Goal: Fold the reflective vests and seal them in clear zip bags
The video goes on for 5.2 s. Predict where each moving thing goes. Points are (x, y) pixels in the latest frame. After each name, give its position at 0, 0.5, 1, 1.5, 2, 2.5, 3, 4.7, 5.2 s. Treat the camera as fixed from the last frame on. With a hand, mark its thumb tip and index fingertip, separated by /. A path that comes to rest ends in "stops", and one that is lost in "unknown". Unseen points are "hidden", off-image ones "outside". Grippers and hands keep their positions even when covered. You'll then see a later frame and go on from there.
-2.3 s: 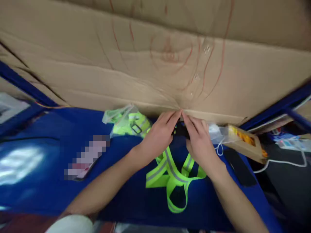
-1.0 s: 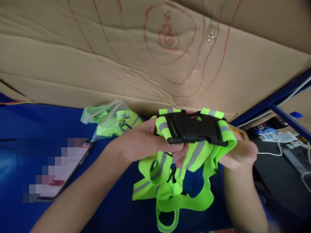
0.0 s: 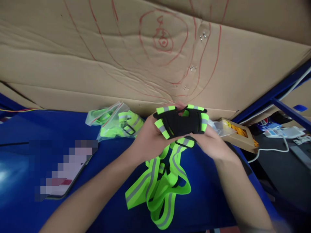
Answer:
neon reflective strap vest: (173, 152) (182, 147) (184, 142) (171, 134) (153, 102) (144, 97) (173, 131) (178, 144) (164, 116)
left hand: (190, 133)/(185, 110) (197, 145)/(193, 119) (164, 118)/(195, 110) (176, 115)/(174, 103) (161, 98)/(137, 65) (133, 81)/(127, 58) (181, 129)/(178, 90) (178, 140)/(192, 142) (165, 112)/(161, 108)
right hand: (184, 133)/(176, 121) (194, 124)/(197, 112) (205, 124)/(198, 118) (206, 123)/(192, 110) (162, 136)/(157, 136) (147, 152)/(155, 155) (211, 128)/(209, 123) (198, 136)/(194, 131) (184, 132)/(176, 126)

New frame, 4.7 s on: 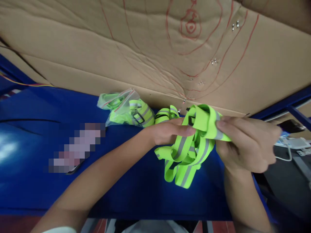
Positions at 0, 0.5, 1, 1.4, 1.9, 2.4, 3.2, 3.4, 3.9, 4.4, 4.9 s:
neon reflective strap vest: (195, 136) (181, 107) (162, 86) (162, 89) (141, 71) (144, 75) (149, 74) (143, 67) (152, 82) (189, 107) (197, 131)
left hand: (199, 132)/(207, 136) (182, 103)/(179, 98) (167, 84)/(156, 72) (166, 85)/(155, 70) (146, 68)/(129, 41) unknown
right hand: (216, 132)/(221, 124) (202, 125)/(195, 118) (179, 120)/(179, 122) (182, 118)/(180, 117) (177, 123)/(173, 124) (177, 122)/(180, 119) (183, 132)/(180, 133) (186, 121)/(185, 121) (181, 136)/(180, 127) (206, 129)/(239, 93) (207, 109)/(208, 105)

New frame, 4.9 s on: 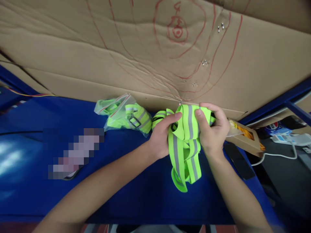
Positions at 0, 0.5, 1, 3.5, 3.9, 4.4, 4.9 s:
neon reflective strap vest: (189, 133) (192, 127) (199, 134) (172, 117) (173, 150) (172, 148) (178, 164)
empty clear zip bag: (208, 127) (208, 127) (208, 127) (208, 127) (208, 127) (208, 127) (194, 126)
left hand: (184, 113)/(190, 119) (205, 139)/(200, 124) (205, 148)/(211, 139) (183, 114)/(183, 114) (178, 158)/(176, 142) (178, 152)/(175, 142) (181, 169)/(174, 157)
right hand: (198, 110)/(199, 106) (198, 113)/(204, 107) (197, 128)/(197, 110) (180, 133)/(175, 115) (177, 154)/(178, 143) (186, 147)/(188, 130) (196, 138)/(194, 135)

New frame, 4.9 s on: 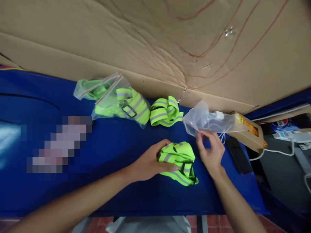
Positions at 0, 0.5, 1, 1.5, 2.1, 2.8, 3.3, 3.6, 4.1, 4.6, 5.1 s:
neon reflective strap vest: (179, 162) (177, 166) (175, 157) (171, 147) (178, 148) (171, 160) (169, 160) (165, 168) (151, 172) (138, 176) (154, 175)
empty clear zip bag: (198, 119) (180, 126) (196, 120) (206, 127) stops
left hand: (182, 170)/(174, 154) (178, 174)/(177, 140) (179, 160)/(174, 144) (176, 146)/(168, 135) (170, 141)/(167, 134) (98, 150)/(84, 128) (147, 184)/(148, 160) (177, 186)/(171, 157) (156, 197)/(155, 167) (136, 181)/(139, 160) (146, 183)/(155, 164)
right hand: (200, 133)/(198, 130) (194, 147)/(186, 144) (200, 139)/(195, 136) (203, 153)/(215, 134) (204, 151)/(204, 132) (177, 159)/(175, 143) (175, 158)/(172, 143) (173, 165)/(169, 149) (163, 180)/(158, 163) (158, 227)/(139, 215) (206, 180)/(211, 166)

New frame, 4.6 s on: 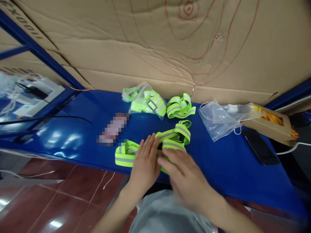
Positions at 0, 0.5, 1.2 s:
neon reflective strap vest: (158, 146) (170, 153) (167, 152)
left hand: (156, 154)/(158, 139) (164, 159)/(170, 145) (173, 164)/(180, 156)
right hand: (172, 176)/(159, 163) (216, 159)/(220, 148) (211, 179)/(212, 164)

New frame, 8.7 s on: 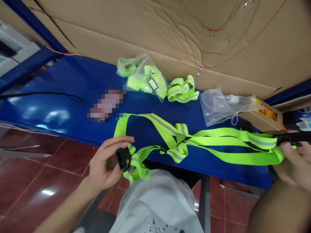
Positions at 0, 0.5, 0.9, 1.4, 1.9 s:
neon reflective strap vest: (179, 142) (178, 135) (177, 133) (175, 137) (175, 136)
left hand: (130, 155)/(127, 144) (170, 110)/(170, 98) (183, 119)/(183, 113) (183, 123)/(184, 117) (188, 123)/(186, 120)
right hand: (280, 146)/(279, 138) (243, 122)/(250, 107) (200, 122)/(195, 105) (203, 123)/(195, 107) (195, 126)/(187, 110)

